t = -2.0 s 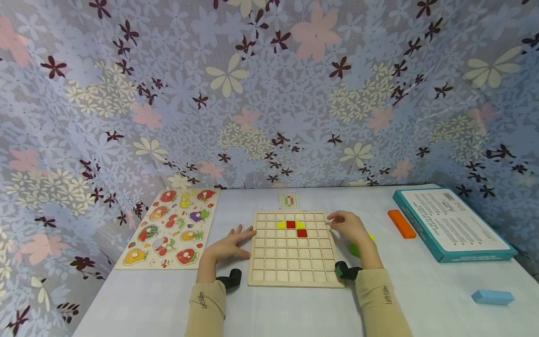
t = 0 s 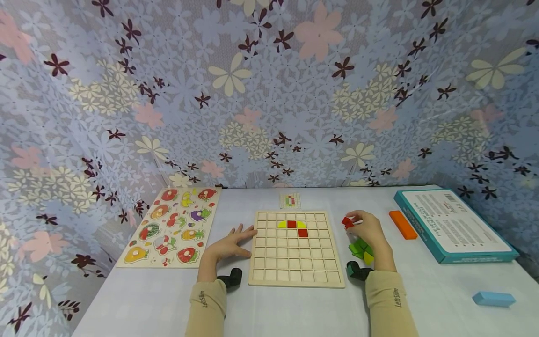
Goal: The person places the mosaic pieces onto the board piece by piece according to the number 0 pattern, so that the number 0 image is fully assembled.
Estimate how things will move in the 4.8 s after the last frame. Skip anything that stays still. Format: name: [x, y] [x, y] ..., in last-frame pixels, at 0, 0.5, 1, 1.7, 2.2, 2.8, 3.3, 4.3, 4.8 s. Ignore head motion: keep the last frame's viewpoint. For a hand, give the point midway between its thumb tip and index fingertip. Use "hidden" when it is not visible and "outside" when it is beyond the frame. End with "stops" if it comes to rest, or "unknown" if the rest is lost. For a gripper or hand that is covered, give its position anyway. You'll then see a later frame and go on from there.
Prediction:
red square tile: [349, 225] [345, 221] [338, 220] [326, 220] [315, 228] [305, 239] stops
right hand: [353, 222] [352, 221] [345, 217] [333, 216] [320, 224] [313, 234] [312, 237] [312, 240] [320, 232]

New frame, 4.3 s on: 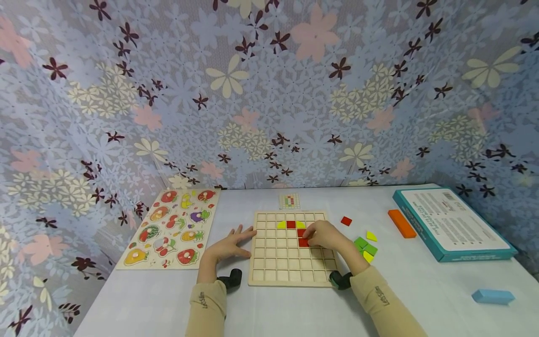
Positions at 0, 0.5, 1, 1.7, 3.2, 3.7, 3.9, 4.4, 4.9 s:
red square tile: [346, 221] [346, 221] [346, 221] [346, 221] [344, 222] [343, 220] [342, 222] [333, 225] [322, 230]
right hand: [312, 240] [319, 232] [330, 228] [340, 221] [346, 223] [344, 223] [343, 224] [336, 224] [325, 226]

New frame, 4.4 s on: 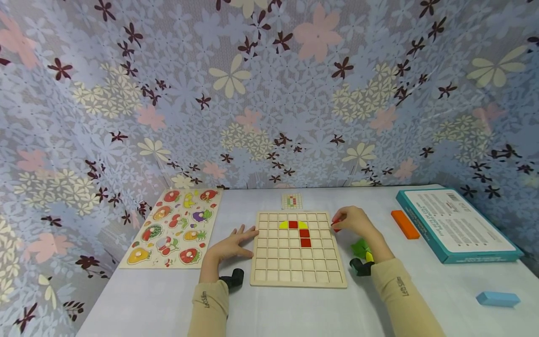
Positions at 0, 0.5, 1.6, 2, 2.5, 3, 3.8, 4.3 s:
red square tile: [336, 226] [324, 230] [308, 246] [307, 252] stops
right hand: [339, 224] [327, 226] [315, 240] [315, 247] [314, 247] [315, 247] [331, 230] [348, 230]

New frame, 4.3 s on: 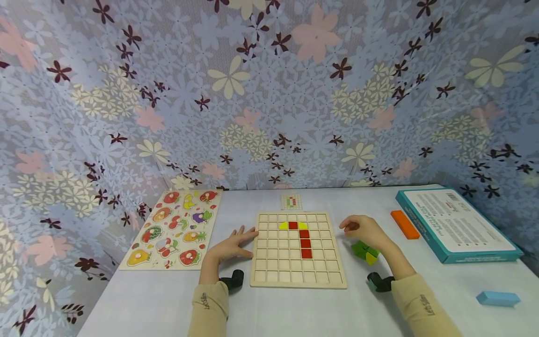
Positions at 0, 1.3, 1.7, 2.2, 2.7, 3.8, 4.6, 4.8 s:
yellow quarter-circle tile: [374, 237] [374, 237] [372, 236] [363, 233] [354, 236] [325, 249] [308, 264] [307, 264]
right hand: [348, 230] [374, 235] [373, 233] [365, 232] [358, 235] [331, 245] [317, 260] [317, 260]

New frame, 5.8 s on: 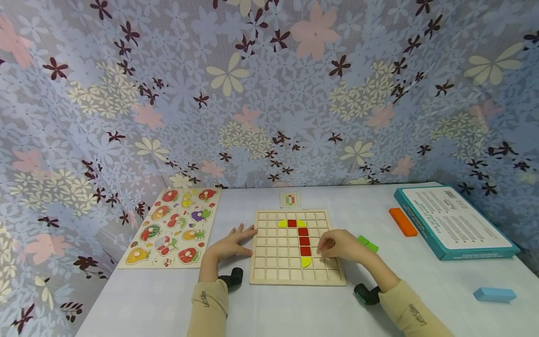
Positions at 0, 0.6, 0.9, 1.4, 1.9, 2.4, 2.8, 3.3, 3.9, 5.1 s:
green square tile: [356, 246] [356, 246] [356, 246] [356, 246] [354, 244] [352, 239] [348, 237] [336, 239] [325, 241] [300, 250]
right hand: [326, 251] [340, 245] [348, 241] [358, 242] [358, 243] [356, 238] [353, 236] [340, 234] [329, 236] [305, 245]

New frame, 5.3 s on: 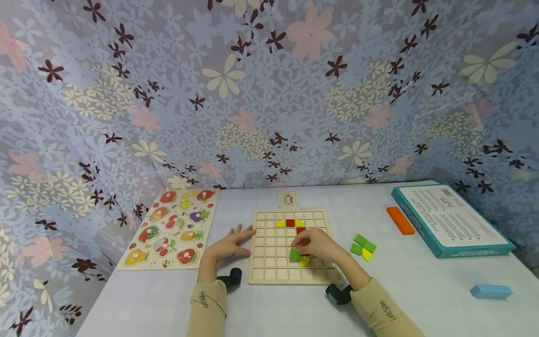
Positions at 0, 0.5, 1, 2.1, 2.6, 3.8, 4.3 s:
right hand: [301, 248] [301, 255] [302, 256] [318, 248] [338, 249] [368, 257] [365, 258]

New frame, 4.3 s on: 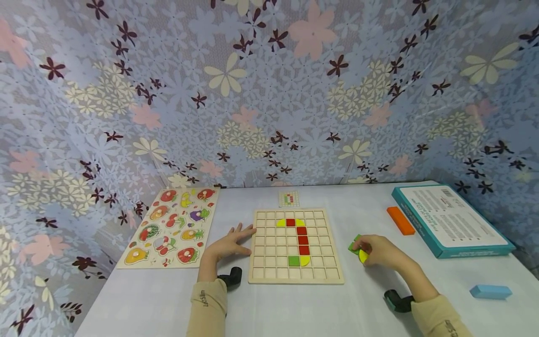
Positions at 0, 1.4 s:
yellow quarter-circle tile: [363, 256] [340, 242]
right hand: [365, 257] [344, 240]

